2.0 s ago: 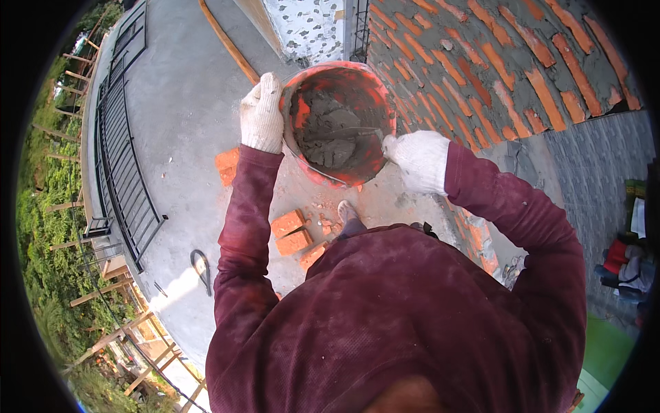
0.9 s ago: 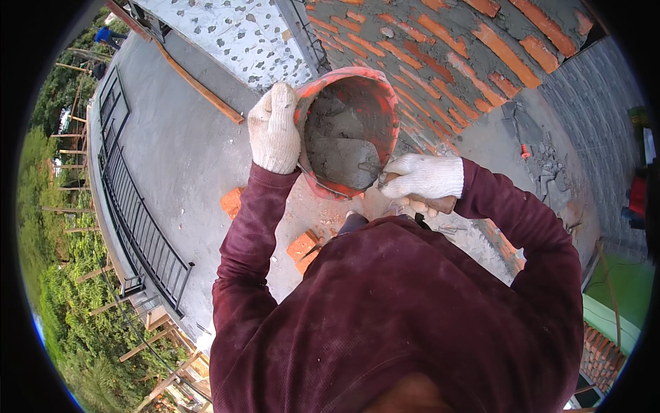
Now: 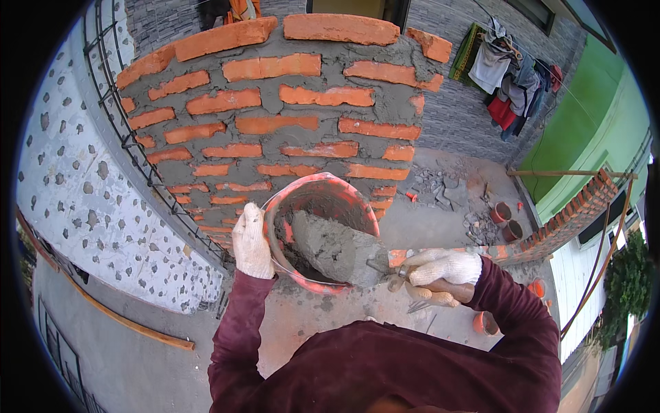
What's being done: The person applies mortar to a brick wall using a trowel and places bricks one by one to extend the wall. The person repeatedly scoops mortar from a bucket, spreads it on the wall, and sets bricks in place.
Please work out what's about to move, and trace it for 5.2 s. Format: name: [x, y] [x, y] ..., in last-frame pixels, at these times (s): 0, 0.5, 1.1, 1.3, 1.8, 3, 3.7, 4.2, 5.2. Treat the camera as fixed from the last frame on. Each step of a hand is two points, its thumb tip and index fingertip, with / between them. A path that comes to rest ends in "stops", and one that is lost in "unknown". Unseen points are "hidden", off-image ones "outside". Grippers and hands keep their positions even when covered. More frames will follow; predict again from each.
red plastic mortar bucket: [321, 233] [343, 238] [399, 227] [407, 224] [395, 243] [332, 262] [368, 262] [405, 183] [408, 195]
wooden-handled steel trowel: [382, 267] [496, 156] [477, 41] [467, 36] [492, 104] [398, 258] [394, 296] [503, 176] [457, 22]
left hand: [247, 207]/[266, 212] [281, 209]/[298, 213] [346, 210]/[358, 220] [354, 206]/[364, 213] [355, 224]/[362, 234] [299, 214]/[304, 220] [324, 213]/[332, 222] [337, 109]/[358, 115] [358, 137]/[367, 142]
right hand: [414, 270]/[398, 282] [531, 161]/[503, 181] [498, 52]/[485, 61] [485, 57]/[468, 47] [501, 101]/[486, 111] [414, 288]/[418, 279] [418, 311]/[405, 312] [543, 171]/[513, 194] [471, 47]/[470, 37]

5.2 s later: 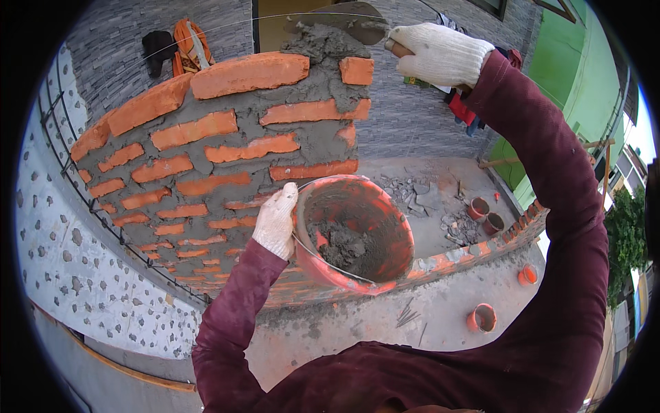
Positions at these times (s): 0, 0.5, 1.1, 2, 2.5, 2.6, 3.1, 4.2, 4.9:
red plastic mortar bucket: [353, 234] [333, 243] [314, 264] [318, 255] [310, 265] [300, 271] [310, 270] [222, 293] [184, 297]
wooden-handled steel trowel: [376, 31] [364, 43] [388, 51] [392, 90] [377, 132] [377, 119] [391, 112] [259, 276] [228, 289]
left hand: [289, 185]/[302, 186] [269, 206]/[281, 206] [251, 229]/[265, 228] [260, 226]/[271, 222] [248, 245]/[258, 241] [240, 254]/[248, 250] [249, 269]/[256, 263] [171, 263]/[187, 264] [149, 256]/[160, 259]
right hand: [396, 57]/[395, 45] [389, 87]/[389, 78] [425, 102]/[422, 67] [398, 111]/[398, 125] [385, 164]/[391, 161] [392, 148]/[398, 142] [405, 137]/[405, 134] [301, 294]/[292, 281] [238, 302]/[247, 290]

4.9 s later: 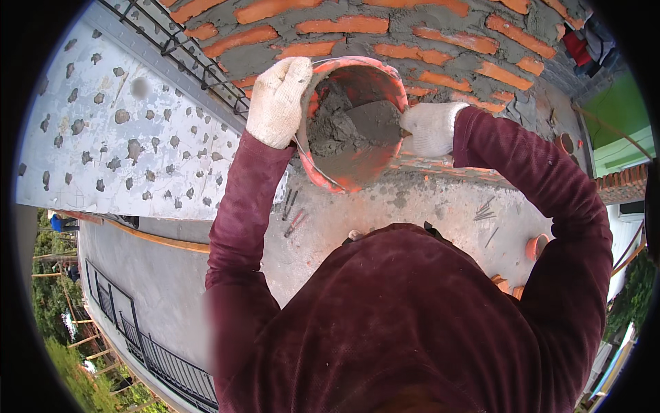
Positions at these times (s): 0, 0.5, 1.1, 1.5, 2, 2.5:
red plastic mortar bucket: [352, 124] [377, 106] [413, 71] [405, 97] [395, 109] [369, 121]
wooden-handled steel trowel: [392, 126] [416, 153] hidden hidden hidden hidden
left hand: [304, 63]/[315, 72] [291, 55]/[311, 61] [307, 18]/[333, 18] [319, 45]/[341, 48] [318, 60]/[338, 65] [301, 79]/[319, 81]
right hand: [410, 143]/[413, 132] [441, 163]/[436, 176] unknown

